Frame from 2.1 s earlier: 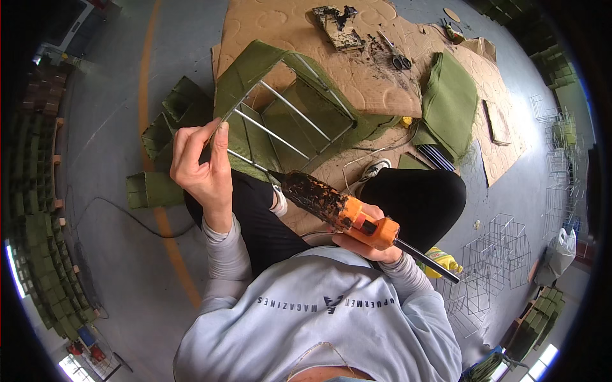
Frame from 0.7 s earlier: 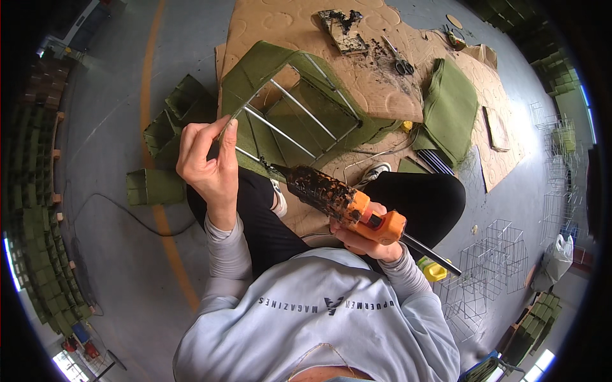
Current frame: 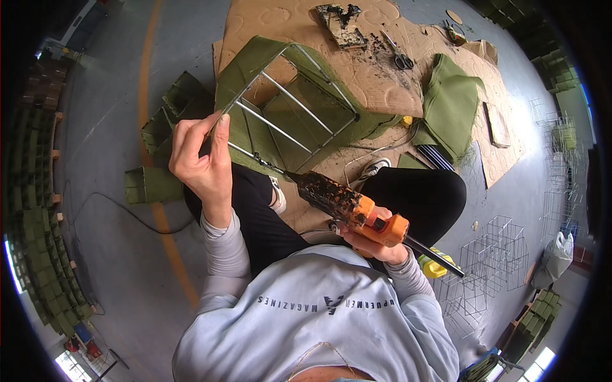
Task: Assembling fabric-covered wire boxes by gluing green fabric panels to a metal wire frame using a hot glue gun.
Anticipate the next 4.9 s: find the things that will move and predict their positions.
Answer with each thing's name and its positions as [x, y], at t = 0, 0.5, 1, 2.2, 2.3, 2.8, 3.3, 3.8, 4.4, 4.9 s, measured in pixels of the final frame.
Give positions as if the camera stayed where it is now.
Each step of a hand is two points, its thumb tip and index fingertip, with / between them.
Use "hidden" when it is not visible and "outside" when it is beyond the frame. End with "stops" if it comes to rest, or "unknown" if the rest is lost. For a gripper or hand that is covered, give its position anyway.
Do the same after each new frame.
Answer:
orange hot glue gun: [358, 210] [352, 209] [362, 208] [385, 200] [384, 200] [376, 204] [396, 193] [384, 199] [402, 191] [409, 185]
right hand: [342, 239]/[346, 224] [339, 239]/[341, 219] [343, 241]/[346, 221] [366, 228]/[370, 218] [366, 230]/[369, 219] [359, 233]/[364, 221] [377, 220]/[381, 214] [367, 227]/[372, 221] [380, 220]/[383, 213] [389, 210]/[392, 201]

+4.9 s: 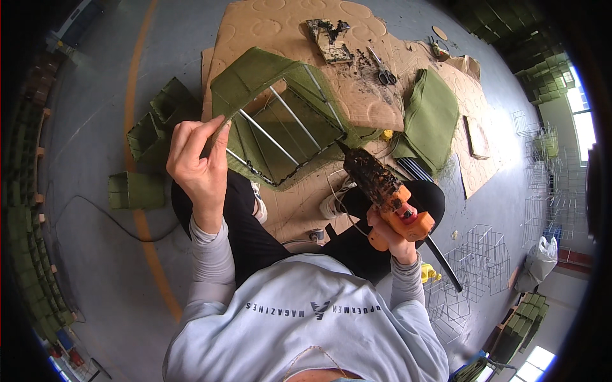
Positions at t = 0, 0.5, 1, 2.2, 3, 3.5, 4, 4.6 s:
orange hot glue gun: [389, 195] [393, 194] [399, 188] [404, 182] [401, 176] [401, 181] [398, 190] [398, 187]
right hand: [370, 219]/[373, 211] [372, 219]/[376, 214] [379, 211]/[385, 206] [379, 207]/[386, 201] [377, 204]/[381, 195] [379, 201]/[381, 190] [378, 210]/[382, 202] [379, 210]/[381, 202]

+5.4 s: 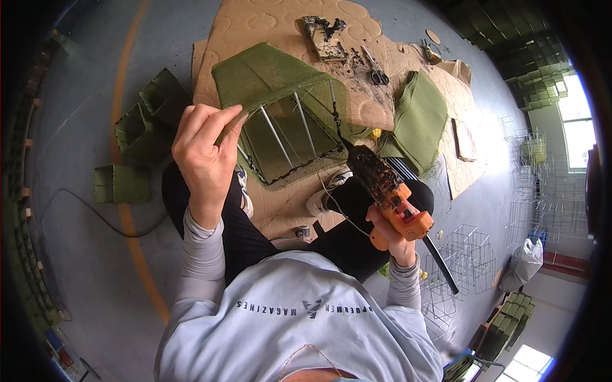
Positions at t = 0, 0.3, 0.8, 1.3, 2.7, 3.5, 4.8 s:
green fabric-covered wire box: [280, 114] [280, 114] [280, 115] [281, 112] [263, 41] [251, 48] [251, 48]
orange hot glue gun: [392, 194] [388, 195] [386, 201] [394, 199] [331, 67] [336, 67] [336, 67]
yellow plastic jug: [384, 270] [384, 270] [384, 270] [384, 270] [384, 270] [384, 270] [383, 286]
right hand: [372, 215]/[376, 207] [370, 218]/[375, 210] [367, 223]/[370, 215] [373, 219]/[375, 211] [333, 60]/[322, 62] [433, 179]/[428, 183] [378, 301]/[372, 306]

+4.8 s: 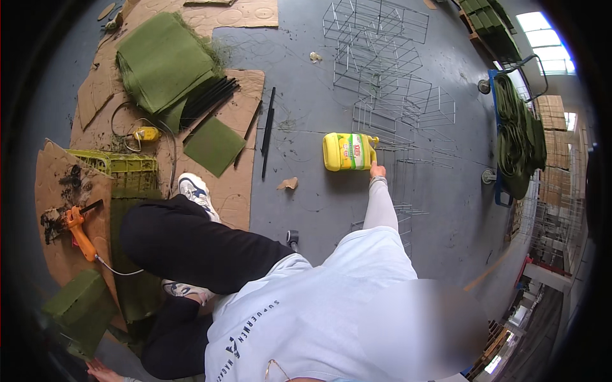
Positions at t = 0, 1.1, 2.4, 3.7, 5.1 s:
yellow plastic jug: [348, 152] [329, 139] [319, 137] [317, 128] hidden
left hand: [85, 371]/[83, 360] [94, 377]/[93, 364] [97, 356]/[95, 341] outside/[102, 368] [92, 353]/[87, 344]
right hand: [367, 159]/[372, 165] [346, 151]/[345, 152] [326, 122]/[327, 127] [315, 65]/[313, 66] [87, 295]/[82, 292]

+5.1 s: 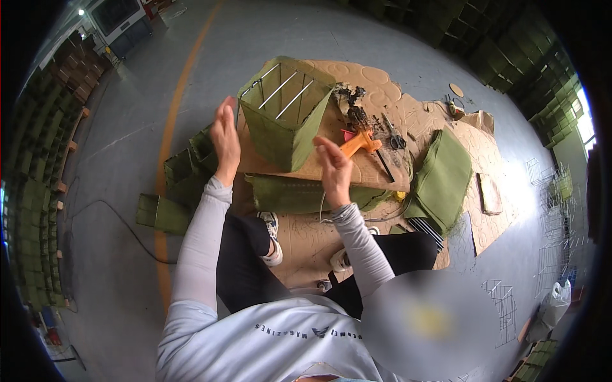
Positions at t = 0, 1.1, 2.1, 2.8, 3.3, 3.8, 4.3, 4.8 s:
left hand: [227, 110]/[229, 103] [276, 134]/[273, 130] [272, 139]/[277, 134] [272, 132]/[274, 126] [271, 124]/[276, 116] [268, 142]/[272, 132] [276, 134]/[274, 128] [282, 135]/[276, 134]
right hand: [319, 147]/[317, 137] [321, 81]/[315, 73] [298, 135]/[293, 123] [296, 129]/[288, 117] [293, 122]/[284, 112] [291, 140]/[282, 125] [314, 115]/[305, 101] [306, 127]/[303, 114]

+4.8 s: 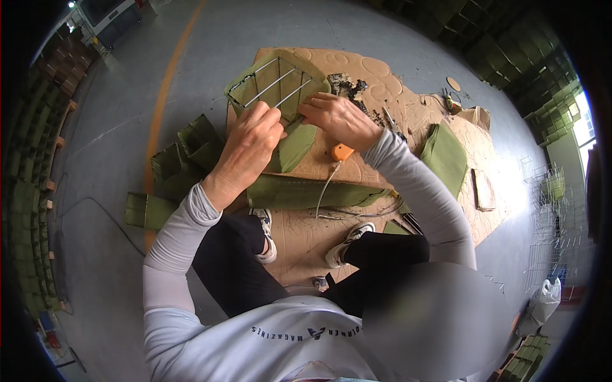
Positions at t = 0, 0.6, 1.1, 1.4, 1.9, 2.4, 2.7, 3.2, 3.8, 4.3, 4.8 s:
green fabric-covered wire box: [280, 103] [282, 105] [282, 110] [277, 110] [277, 111] [285, 111] [286, 111] [282, 120] [282, 116] [284, 114] [287, 119]
left hand: [282, 135]/[275, 134] [315, 131]/[315, 127] [313, 153]/[309, 149] [310, 151]/[306, 147] [310, 149]/[306, 144] [318, 150]/[313, 147] [318, 150]/[313, 146] [281, 137]/[280, 130] [290, 152]/[295, 140] [299, 139]/[297, 135] [287, 135]/[287, 121]
right hand: [308, 125]/[305, 111] [336, 137]/[330, 112] [338, 123]/[332, 113] [333, 118]/[332, 112] [336, 127]/[330, 120] [339, 128]/[325, 115] [339, 126]/[329, 117] [338, 152]/[333, 133] [318, 158]/[312, 141] [312, 142]/[313, 141] [314, 143]/[318, 142]

